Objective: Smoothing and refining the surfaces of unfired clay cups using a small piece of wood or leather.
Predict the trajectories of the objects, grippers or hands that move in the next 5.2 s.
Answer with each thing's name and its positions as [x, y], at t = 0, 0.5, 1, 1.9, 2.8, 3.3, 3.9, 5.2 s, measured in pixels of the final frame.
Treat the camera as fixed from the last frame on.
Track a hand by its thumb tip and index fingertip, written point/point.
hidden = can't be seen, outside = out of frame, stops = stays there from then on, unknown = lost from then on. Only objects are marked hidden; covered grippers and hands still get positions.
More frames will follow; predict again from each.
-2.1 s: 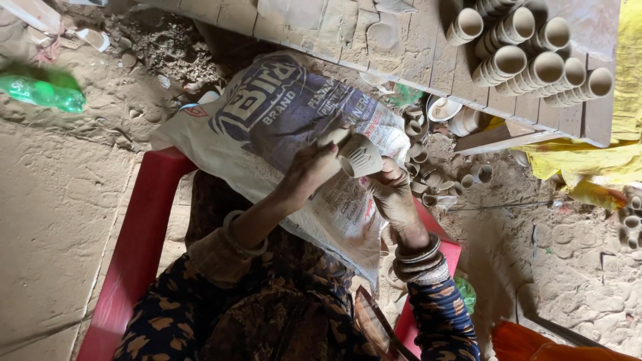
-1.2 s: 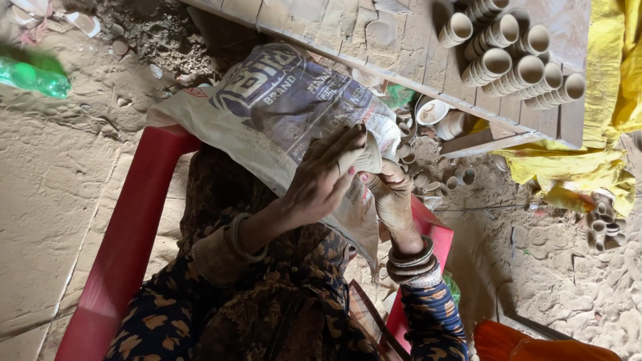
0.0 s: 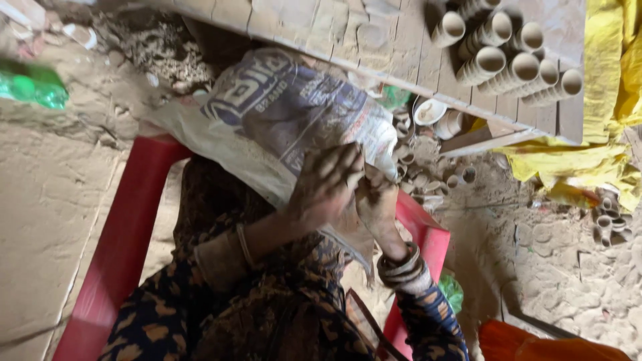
small ribbed clay cup: hidden [362, 172] [350, 171] [355, 168] [343, 172] [345, 173] stops
flat dusty smoothing pad: [341, 171] [323, 166] [327, 156] [330, 159] [322, 158] [329, 165] [338, 154] [335, 156]
left hand: [359, 171]/[362, 147] [345, 176]/[352, 154] [348, 163]/[353, 150] [350, 175]/[351, 152] [331, 154]/[342, 142] [354, 180]/[361, 155] [332, 154]/[349, 138] [342, 158]/[355, 149]
right hand: [362, 174]/[357, 169] [356, 184]/[352, 173] [351, 184]/[347, 174] [354, 184]/[348, 179] [348, 193]/[345, 178] [351, 187]/[347, 177] [346, 198]/[345, 182] [345, 196]/[344, 183]

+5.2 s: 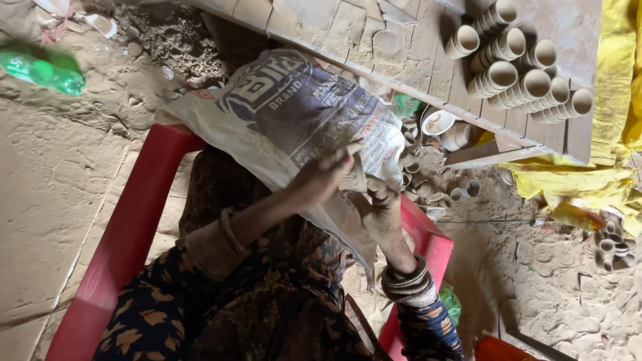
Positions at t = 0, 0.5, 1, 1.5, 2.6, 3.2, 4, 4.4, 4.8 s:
small ribbed clay cup: [354, 176] [357, 177] [359, 178] [365, 164] [377, 169] [357, 167] [369, 171] [367, 167] [366, 172]
flat dusty smoothing pad: [342, 157] [342, 172] [343, 160] [328, 143] [356, 151] [342, 139] [354, 155] [343, 152] [343, 163]
left hand: [349, 160]/[362, 152] [354, 178]/[361, 156] [344, 167]/[363, 156] [315, 130]/[337, 120] [370, 167]/[369, 127] [351, 147]/[362, 122] [367, 170]/[368, 142] [343, 150]/[351, 130] [342, 145]/[347, 145]
right hand: [350, 197]/[349, 184] [351, 197]/[348, 189] [354, 193]/[355, 183] [378, 182]/[373, 167] [377, 185]/[370, 180] [364, 182]/[359, 178] [359, 191]/[357, 183] [362, 180]/[359, 177] [353, 184]/[352, 175]

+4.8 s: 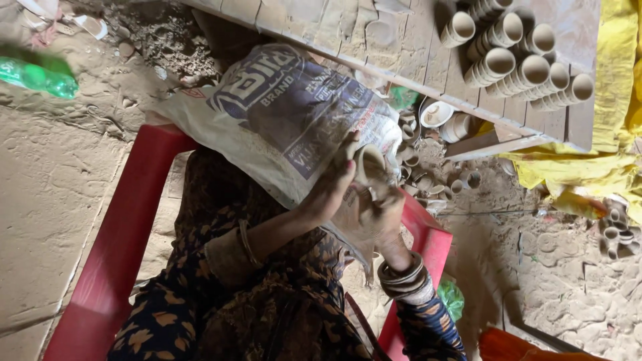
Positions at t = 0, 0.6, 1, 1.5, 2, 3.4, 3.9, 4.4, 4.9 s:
small ribbed clay cup: [369, 165] [350, 176] [367, 176] [376, 170] [373, 186] hidden [381, 179] hidden hidden
flat dusty smoothing pad: [346, 155] [361, 146] [350, 141] [341, 136] [368, 161] hidden [376, 168] [396, 191] [378, 190]
left hand: [345, 137]/[350, 138] [335, 137]/[359, 141] [345, 149]/[358, 127] [333, 150]/[356, 117] [378, 157]/[384, 137] [361, 248]/[378, 242] [397, 163]/[398, 170] [406, 232]/[424, 213] [410, 212]/[420, 190]
right hand: [355, 178]/[354, 169] [357, 187]/[380, 159] [346, 193]/[371, 161] [359, 185]/[388, 160] [349, 193]/[381, 162] [376, 185]/[380, 174] [380, 183]/[379, 173] [382, 178]/[373, 174] [374, 185]/[378, 172]

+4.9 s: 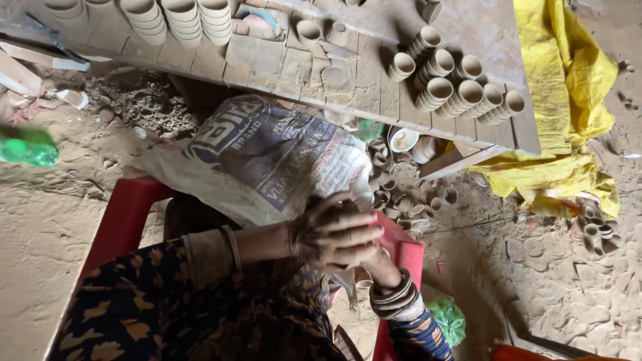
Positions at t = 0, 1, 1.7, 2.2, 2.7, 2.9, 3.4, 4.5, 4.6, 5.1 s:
small ribbed clay cup: hidden hidden [380, 209] [372, 209] [368, 203] [363, 204] [370, 165] [412, 55] [411, 57] [408, 60]
flat dusty smoothing pad: [340, 211] [331, 216] [314, 169] [328, 185] [352, 212] [331, 213] [291, 150] [239, 127] [241, 128] [246, 131]
left hand: [366, 224]/[371, 203] [334, 184]/[355, 188] [314, 169]/[326, 157] [358, 215]/[363, 202] [362, 230]/[371, 218] [358, 223]/[367, 215] [289, 135]/[297, 126] [225, 124]/[224, 109] [226, 132]/[224, 110] [233, 122]/[235, 121]
right hand: [345, 208]/[346, 196] [330, 235]/[330, 215] [401, 187]/[361, 197] [382, 195]/[367, 188] [366, 198]/[378, 186] [379, 193]/[367, 187] [371, 170]/[377, 158] [414, 65]/[413, 67] [414, 65]/[414, 67] [367, 76]/[369, 82]

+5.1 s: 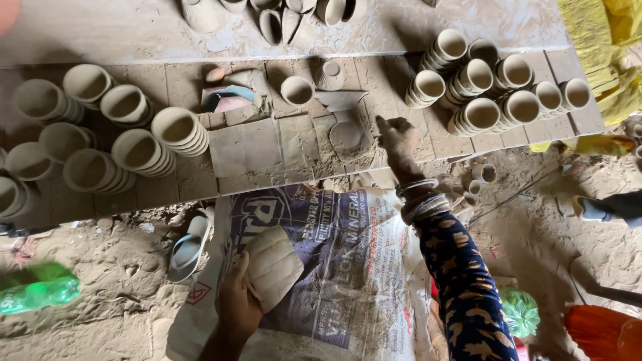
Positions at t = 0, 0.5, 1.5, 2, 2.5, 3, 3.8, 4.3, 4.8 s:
small ribbed clay cup: [428, 85] [434, 94] [298, 266] [339, 278] [349, 319] [339, 293] [347, 304] [356, 307] [334, 314]
flat dusty smoothing pad: [271, 268] [271, 281] [264, 286] [259, 318] [304, 329] [305, 311] [260, 312] [286, 347] [312, 323]
left hand: [255, 271]/[253, 254] [240, 273]/[258, 263] [275, 284]/[283, 256] [268, 315]/[268, 298] [337, 347]/[341, 338] [335, 313]/[335, 303] [269, 320]/[270, 309] [309, 351]/[316, 351] [333, 330]/[339, 317]
right hand: [381, 118]/[384, 122] [431, 100]/[435, 102] [317, 273]/[322, 253] [364, 249]/[333, 244] [369, 300]/[333, 284] [346, 281]/[337, 262] [368, 286]/[343, 265] [368, 280]/[344, 276] [344, 304]/[334, 277]

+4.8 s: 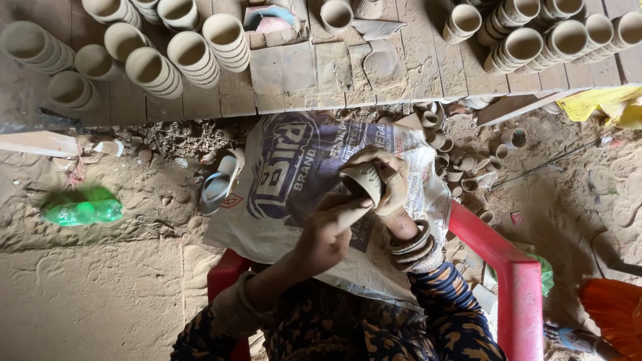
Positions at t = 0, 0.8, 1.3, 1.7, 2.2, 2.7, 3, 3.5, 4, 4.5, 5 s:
small ribbed clay cup: [363, 182] [382, 176] [349, 180] [329, 183] [359, 163] [363, 163] [370, 162] [368, 156] [394, 171] [380, 168] [369, 169]
flat dusty smoothing pad: [339, 206] [295, 181] [308, 190] [311, 199] [288, 167] [289, 166] [288, 165] [285, 168] [288, 167] [324, 194] [338, 197]
left hand: [358, 214]/[365, 199] [292, 187]/[297, 181] [283, 163]/[312, 156] [291, 168]/[319, 159] [288, 171]/[294, 161] [288, 171]/[292, 158] [286, 174]/[291, 160] [284, 166]/[282, 149] [289, 169]/[289, 157] [344, 202]/[346, 193] [362, 201]/[366, 185]
right hand: [372, 178]/[365, 156] [393, 158]/[377, 147] [341, 165]/[349, 171] [325, 173]/[353, 159] [392, 148]/[364, 147] [388, 150]/[367, 148] [394, 146]/[368, 144] [394, 144]/[370, 135] [407, 163]/[387, 144] [403, 150]/[375, 143] [384, 155]/[368, 148]

